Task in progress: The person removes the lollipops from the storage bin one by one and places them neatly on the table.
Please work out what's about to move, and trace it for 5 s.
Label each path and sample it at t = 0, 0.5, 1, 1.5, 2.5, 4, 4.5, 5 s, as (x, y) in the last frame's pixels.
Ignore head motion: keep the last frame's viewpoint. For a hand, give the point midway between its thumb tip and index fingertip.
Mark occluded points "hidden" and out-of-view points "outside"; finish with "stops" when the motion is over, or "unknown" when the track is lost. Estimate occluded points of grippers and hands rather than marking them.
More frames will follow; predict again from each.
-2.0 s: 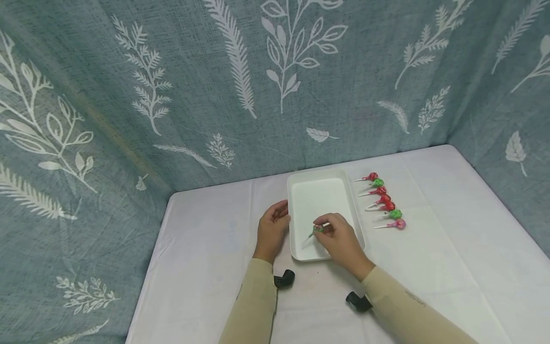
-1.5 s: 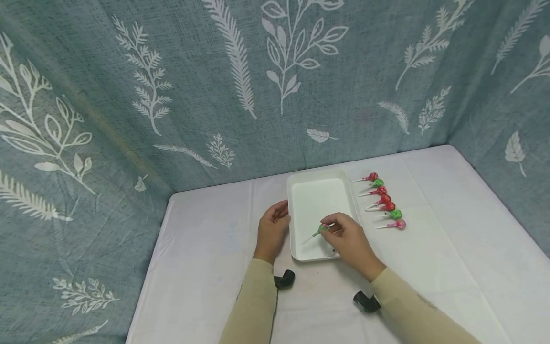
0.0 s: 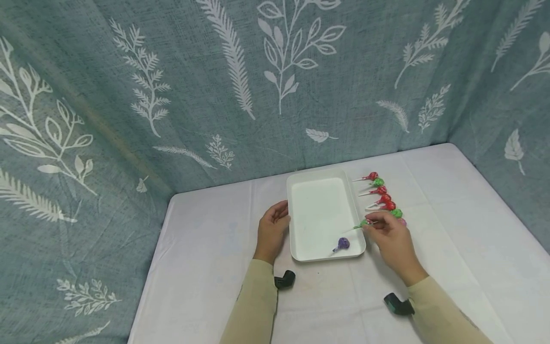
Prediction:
green lollipop: (363, 224) (374, 224) (382, 224) (390, 223) (399, 228) (395, 235) stops
right hand: (350, 219) (364, 219) (371, 220) (381, 218) (389, 225) (392, 214) (371, 217) (352, 220)

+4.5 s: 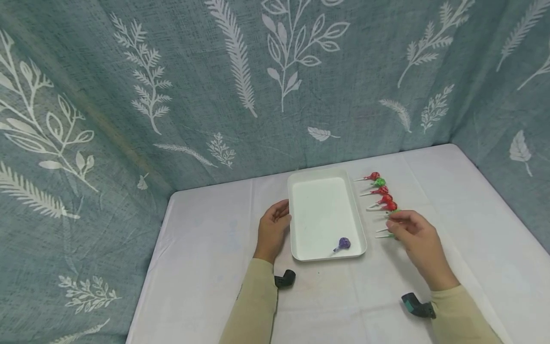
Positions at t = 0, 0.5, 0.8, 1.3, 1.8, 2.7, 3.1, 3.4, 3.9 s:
purple lollipop: (343, 245) (343, 245) (343, 245) (343, 245) (343, 245) (329, 238) (333, 232) (330, 234) (327, 235)
right hand: (374, 217) (354, 219) (345, 220) (334, 225) (325, 228) (312, 223) (316, 225) (316, 229) (311, 230)

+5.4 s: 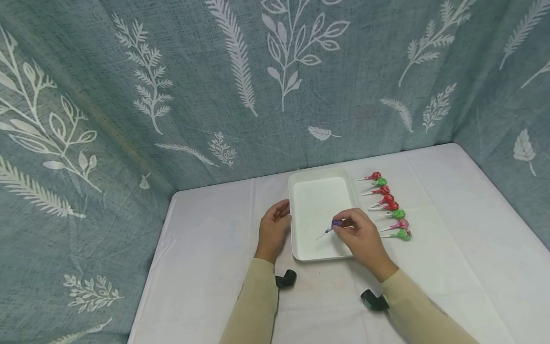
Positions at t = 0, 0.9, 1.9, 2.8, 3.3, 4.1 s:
purple lollipop: (334, 226) (354, 224) (380, 225) (405, 226) (407, 234) (404, 241)
right hand: (322, 222) (342, 221) (368, 220) (393, 222) (394, 230) (391, 234)

